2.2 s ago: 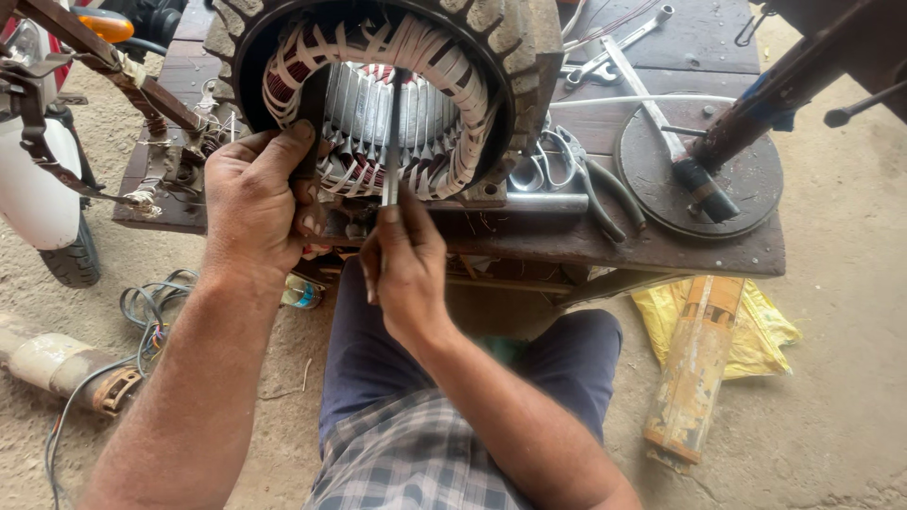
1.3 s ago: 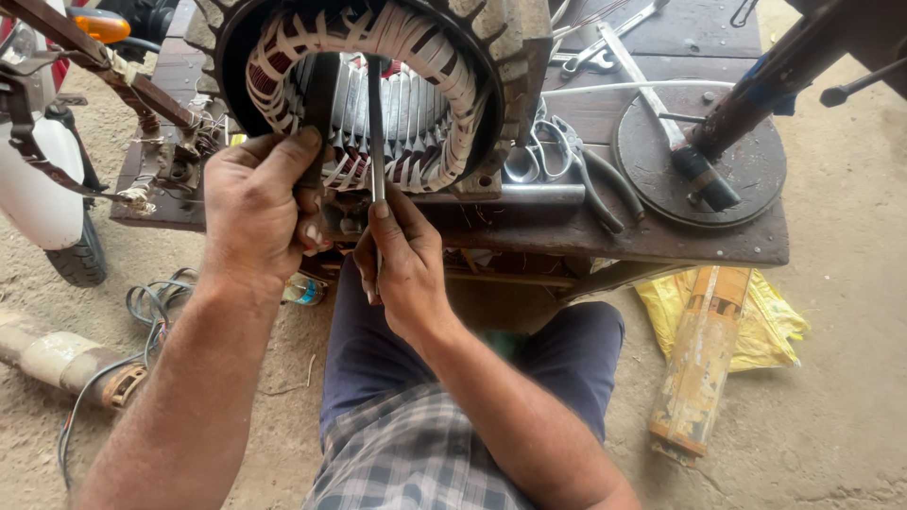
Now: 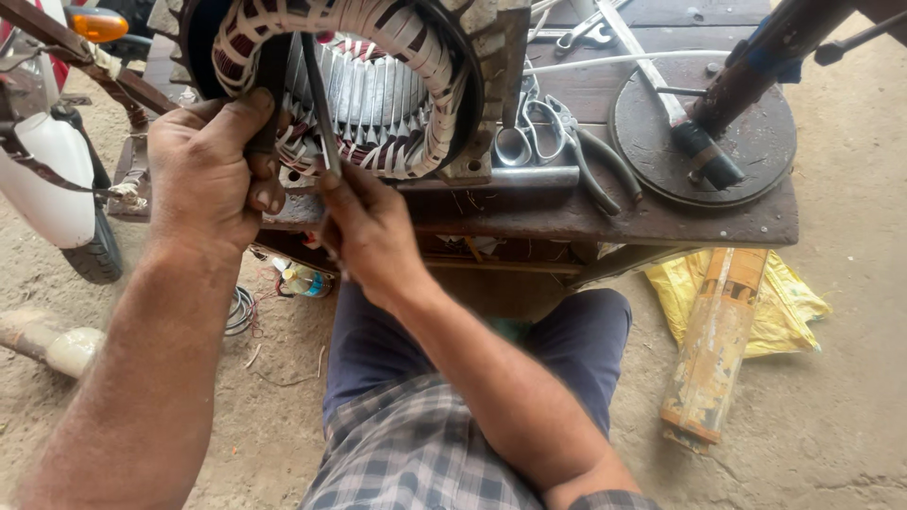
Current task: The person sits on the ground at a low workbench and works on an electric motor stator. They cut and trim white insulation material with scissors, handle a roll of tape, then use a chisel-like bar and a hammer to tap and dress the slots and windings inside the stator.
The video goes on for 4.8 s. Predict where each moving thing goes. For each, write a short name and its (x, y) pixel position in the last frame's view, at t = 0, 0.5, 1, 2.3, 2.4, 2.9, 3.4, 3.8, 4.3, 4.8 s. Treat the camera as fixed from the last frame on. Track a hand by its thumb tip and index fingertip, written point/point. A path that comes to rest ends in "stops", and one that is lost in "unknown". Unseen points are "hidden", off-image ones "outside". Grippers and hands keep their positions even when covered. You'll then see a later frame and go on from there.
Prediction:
dark flat steel bar: (269, 88) (267, 85) (316, 101) (270, 78) (294, 100) (380, 177) (377, 157) (375, 150) stops
small hammer with red-tipped head: (326, 135) (317, 146) (363, 146) (335, 139) (377, 147) (427, 173) (430, 149) (425, 141) (408, 127) (399, 129)
left hand: (261, 93)/(264, 111) (262, 91)/(264, 113) (316, 118)/(323, 143) (267, 83)/(275, 109) (280, 117)/(288, 141) (372, 214)/(392, 233) (378, 202)/(403, 187) (380, 186)/(406, 189) (375, 169)/(396, 184) (370, 159)/(391, 177)
right hand: (329, 183)/(312, 182) (328, 184)/(310, 196) (363, 191)/(337, 196) (341, 184)/(322, 214) (376, 183)/(354, 212) (440, 244)/(446, 208) (462, 224)/(468, 178) (459, 215)/(460, 172) (445, 192)/(438, 153) (430, 175)/(419, 137)

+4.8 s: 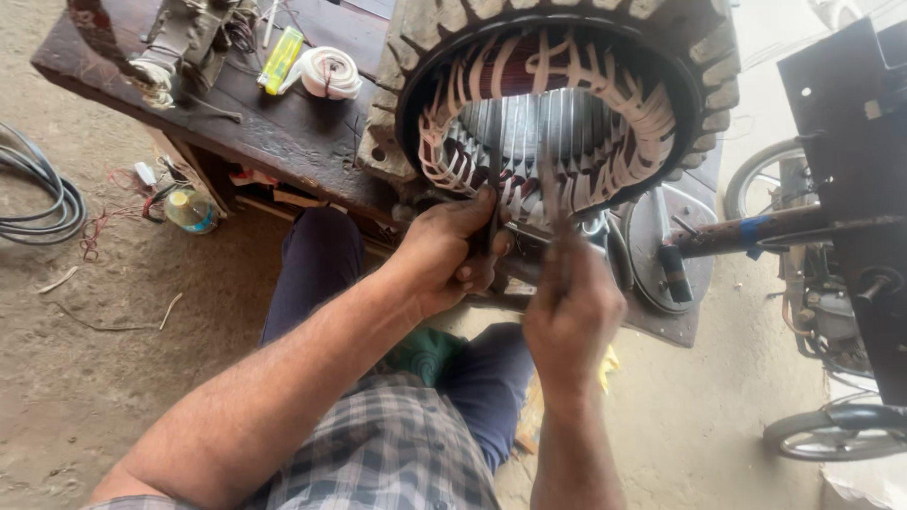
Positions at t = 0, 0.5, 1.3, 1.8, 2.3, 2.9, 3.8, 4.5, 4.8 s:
dark flat steel bar: (495, 177) (515, 181) (495, 175) (511, 197) (505, 182) (521, 187) (515, 180) (512, 206) (544, 187)
small hammer with red-tipped head: (550, 191) (547, 185) (555, 178) (580, 191) (551, 193) (566, 179) (555, 188) (548, 204) (595, 184)
left hand: (480, 187)/(500, 216) (506, 206)/(521, 234) (483, 190)/(502, 220) (499, 226)/(516, 256) (491, 196)/(510, 226) (512, 202)/(532, 231) (500, 197)/(520, 226) (498, 213)/(517, 247) (528, 221)/(541, 257)
right hand: (562, 245)/(570, 210) (558, 241)/(564, 208) (552, 234)/(557, 207) (583, 254)/(592, 223) (563, 244)/(565, 221) (580, 239)/(584, 206) (575, 225)/(575, 204) (570, 257)/(569, 240) (612, 249)/(618, 224)

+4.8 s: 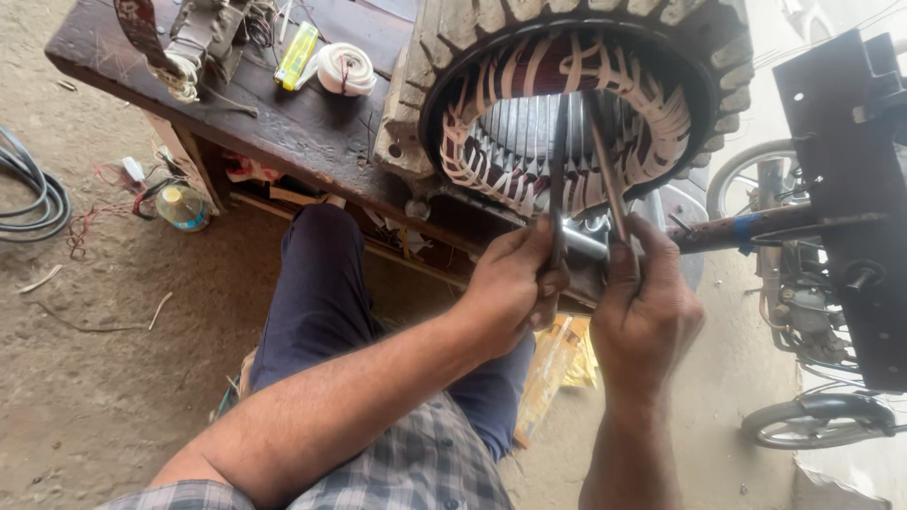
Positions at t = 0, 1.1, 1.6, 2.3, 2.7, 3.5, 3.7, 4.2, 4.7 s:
dark flat steel bar: (557, 184) (540, 176) (541, 175) (574, 119) (602, 194) (530, 210) (519, 211) (545, 194) (537, 195)
small hammer with red-tipped head: (609, 181) (605, 178) (601, 185) (635, 210) (626, 194) (577, 208) (555, 210) (584, 192) (586, 197)
left hand: (541, 217)/(554, 251) (531, 194)/(549, 226) (536, 196)/(553, 226) (592, 148)/(610, 187) (605, 252)/(629, 283) (515, 240)/(542, 258) (504, 200)/(534, 227) (539, 210)/(562, 255) (533, 216)/(555, 257)
right hand: (625, 243)/(630, 219) (618, 235)/(625, 197) (617, 252)/(624, 220) (627, 252)/(631, 217) (635, 275)/(638, 228) (600, 265)/(605, 260) (583, 269)/(589, 261) (615, 271)/(618, 240) (619, 272)/(615, 242)

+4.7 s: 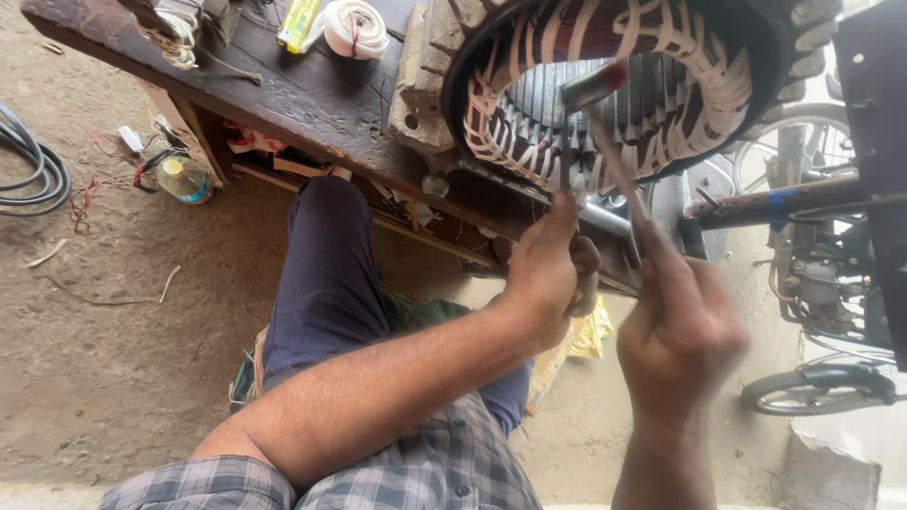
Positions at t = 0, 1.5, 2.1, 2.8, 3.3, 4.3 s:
dark flat steel bar: (564, 170) (580, 153) (584, 140) (578, 156) (581, 139) (579, 139)
small hammer with red-tipped head: (619, 173) (618, 170) (647, 139) (640, 137) (648, 138) (628, 136)
left hand: (560, 192)/(581, 237) (570, 168)/(602, 229) (583, 179)/(579, 216) (566, 182)/(592, 216) (568, 166)/(596, 206) (564, 165)/(594, 210)
right hand: (651, 254)/(649, 222) (662, 246)/(655, 218) (676, 223)/(673, 184) (677, 221)/(672, 188) (671, 206)/(666, 180) (659, 207)/(652, 174)

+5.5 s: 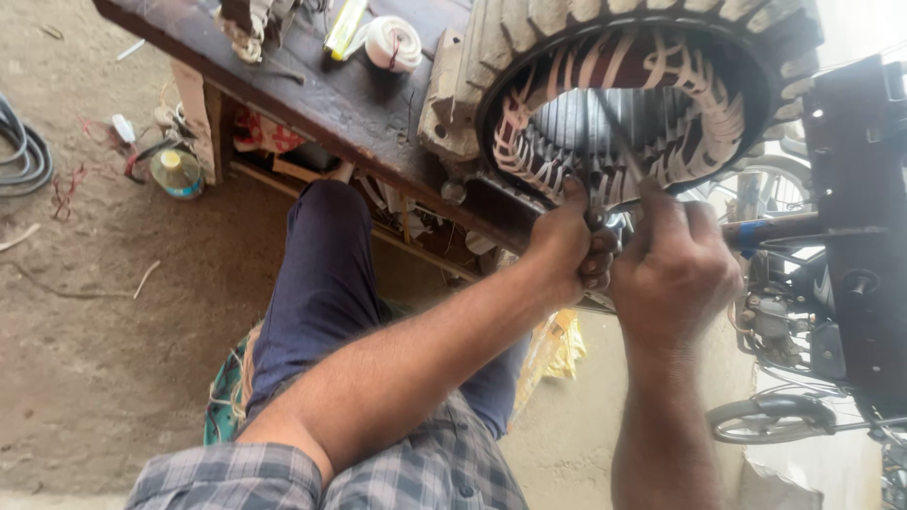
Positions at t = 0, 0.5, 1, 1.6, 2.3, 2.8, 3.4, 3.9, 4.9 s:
dark flat steel bar: (587, 163) (607, 202) (511, 209) (517, 229) (517, 228) (467, 220) (537, 230) (535, 238) (575, 216)
small hammer with red-tipped head: (629, 156) (676, 194) (678, 286) (586, 295) (567, 247) (562, 283) (584, 289) (593, 246) (652, 197)
left hand: (570, 180)/(598, 222) (575, 232)/(586, 286) (498, 279)/(507, 275) (472, 272)/(489, 265) (493, 281)/(501, 266) (456, 262)/(457, 260) (524, 270)/(536, 265) (532, 263)/(537, 280) (573, 225)/(589, 254)
right hand: (654, 213)/(642, 188) (697, 279)/(715, 259) (631, 349)/(617, 333) (586, 355)/(570, 343) (575, 305)/(571, 295) (571, 351)/(562, 341) (590, 348)/(591, 334) (611, 320)/(631, 301) (673, 279)/(692, 253)

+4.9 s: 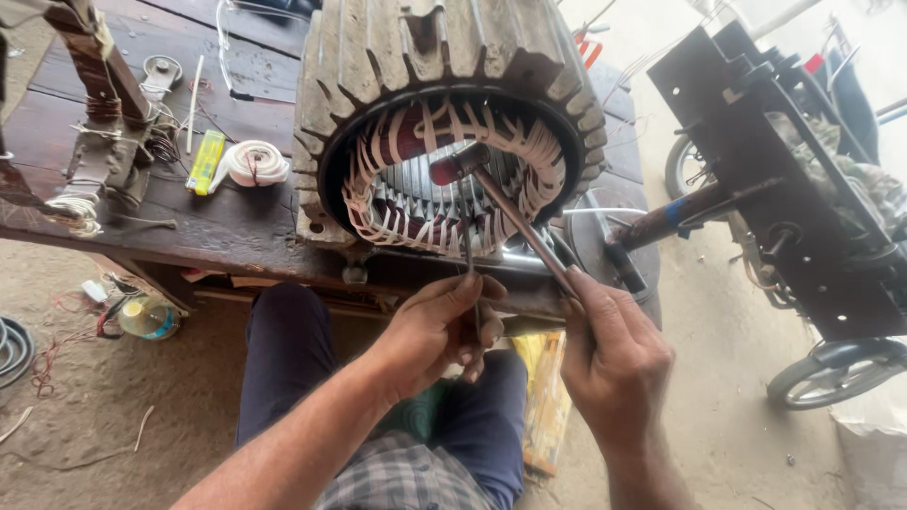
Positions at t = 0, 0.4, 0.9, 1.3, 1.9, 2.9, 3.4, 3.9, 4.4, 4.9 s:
dark flat steel bar: (469, 262) (487, 249) (485, 247) (484, 236) (467, 203) (468, 197) (479, 227) (492, 240) (478, 202) (477, 187)
small hammer with red-tipped head: (522, 227) (511, 218) (518, 207) (504, 214) (518, 196) (501, 186) (529, 204) (525, 210) (515, 192) (502, 183)
left hand: (468, 272)/(498, 294) (487, 262)/(518, 287) (485, 261)/(516, 285) (483, 252)/(514, 277) (471, 213)/(506, 239) (474, 209)/(509, 233) (474, 240)/(514, 265) (487, 259)/(527, 283) (480, 220)/(518, 240) (476, 200)/(513, 225)
right hand: (573, 299)/(577, 271) (570, 279)/(564, 252) (573, 278)/(570, 254) (566, 273)/(549, 250) (566, 258)/(563, 238) (538, 244)/(525, 208) (571, 272)/(573, 249) (581, 278)/(576, 260) (563, 254)/(551, 225) (545, 229)/(534, 210)

